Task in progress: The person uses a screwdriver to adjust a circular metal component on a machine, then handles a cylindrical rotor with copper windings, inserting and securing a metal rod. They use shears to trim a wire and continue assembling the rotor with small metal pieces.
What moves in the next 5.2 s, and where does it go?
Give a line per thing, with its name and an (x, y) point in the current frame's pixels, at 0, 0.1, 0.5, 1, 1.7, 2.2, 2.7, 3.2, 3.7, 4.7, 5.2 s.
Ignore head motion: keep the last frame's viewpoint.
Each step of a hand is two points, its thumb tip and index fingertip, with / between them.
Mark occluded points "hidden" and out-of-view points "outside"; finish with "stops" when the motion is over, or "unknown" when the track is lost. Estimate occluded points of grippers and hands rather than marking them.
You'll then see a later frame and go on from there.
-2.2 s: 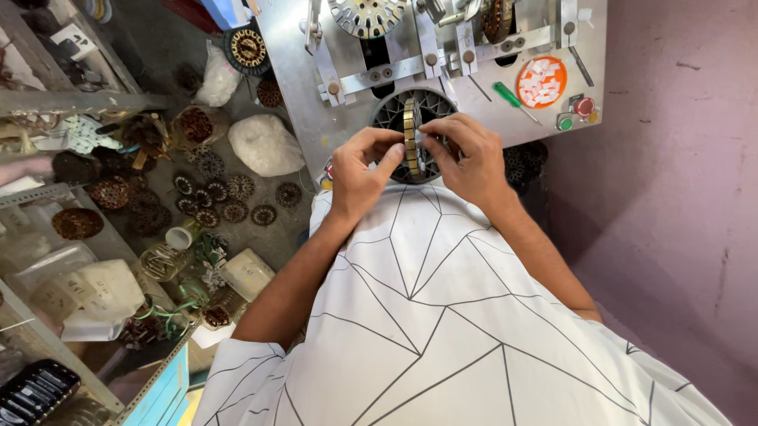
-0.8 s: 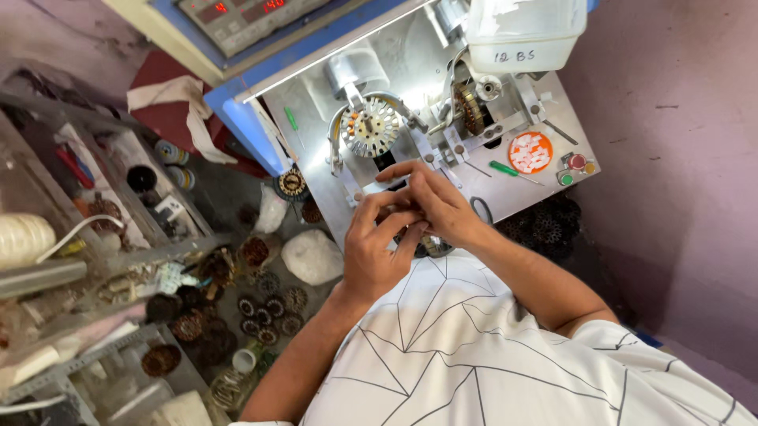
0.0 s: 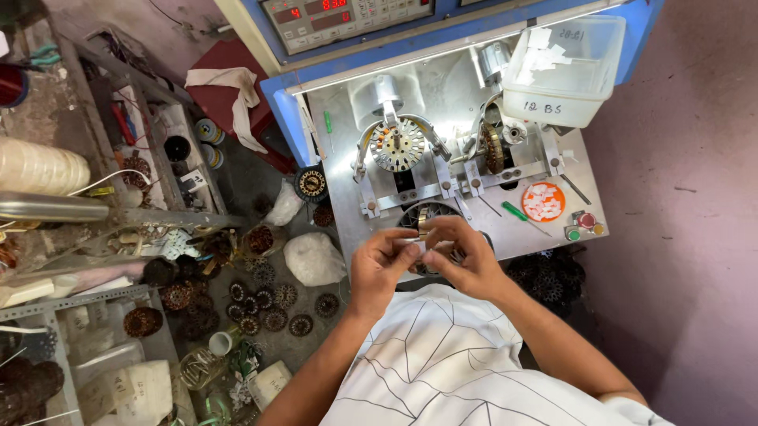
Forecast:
small white insulation piece: (416, 240) (422, 254) (450, 264) (448, 259) (443, 256) (450, 236) (443, 239) (444, 242) hidden hidden hidden
small white insulation piece: hidden hidden hidden hidden hidden hidden hidden hidden (474, 257) (448, 241) (452, 240)
left hand: (417, 248)/(418, 236) (416, 251)/(417, 238) (445, 265)/(445, 261) (442, 263)/(440, 254) (433, 261)/(436, 256) (453, 278)/(432, 208) (459, 274)/(440, 215) (459, 285)/(443, 217) (465, 261)/(464, 242) (441, 236)/(445, 227) (444, 245)/(443, 236)
right hand: (428, 253)/(423, 231) (432, 269)/(429, 255) (460, 267)/(464, 258) (453, 269)/(459, 260) (448, 260)/(449, 252) (453, 243)/(453, 228) (449, 244)/(445, 235) (451, 248)/(453, 241) (496, 215)/(457, 217) (449, 258)/(458, 244) (461, 245)/(464, 239)

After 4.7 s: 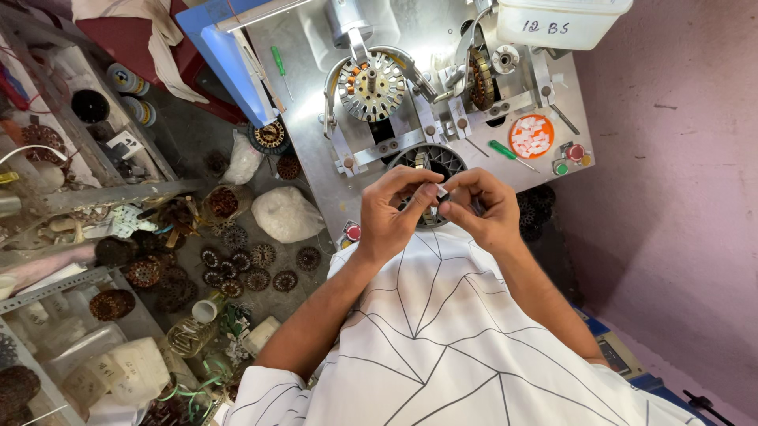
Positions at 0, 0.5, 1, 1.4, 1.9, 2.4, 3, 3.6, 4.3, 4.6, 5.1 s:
small white insulation piece: (441, 191) (446, 189) (437, 201) (445, 170) (434, 181) (433, 183) hidden hidden hidden hidden hidden
small white insulation piece: hidden hidden hidden hidden hidden hidden (465, 217) (442, 189) stops
left hand: (435, 187)/(438, 177) (439, 197)/(437, 187) (433, 206)/(430, 202) (451, 214)/(422, 146) (452, 221)/(429, 154) (418, 188)/(416, 179) (457, 219)/(461, 214) (439, 190)/(437, 180) (435, 195)/(432, 186) (435, 194)/(440, 185) (438, 202)/(436, 191)
right hand: (441, 207)/(449, 191) (453, 193)/(457, 186) (443, 203)/(444, 192) (450, 178)/(453, 164) (441, 186)/(438, 176) (439, 189)/(439, 181) (488, 156)/(433, 168) (460, 184)/(457, 179) (443, 202)/(450, 191) (439, 205)/(449, 193) (447, 202)/(453, 192)

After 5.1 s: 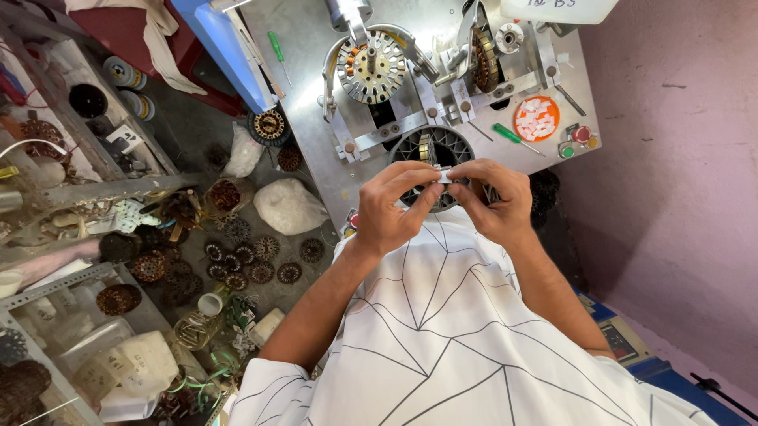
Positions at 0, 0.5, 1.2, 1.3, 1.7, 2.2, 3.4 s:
slotted metal rotor with shaft: (426, 154) (426, 154) (433, 164) (435, 163) (435, 163) (436, 169) (436, 175)
small white insulation piece: (444, 176) (440, 186) (440, 158) (441, 160) (442, 162) (442, 166) hidden
left hand: (440, 186)/(437, 175) (432, 193)/(432, 189) (455, 203)/(433, 131) (457, 201)/(433, 131) (387, 138)/(367, 121) (358, 105)/(374, 112) (355, 95)/(370, 101)
right hand: (450, 186)/(455, 176) (442, 190)/(447, 178) (447, 164)/(447, 156) (448, 165)/(447, 155) (449, 166)/(450, 158) (445, 171)/(447, 165) (447, 177)/(449, 170)

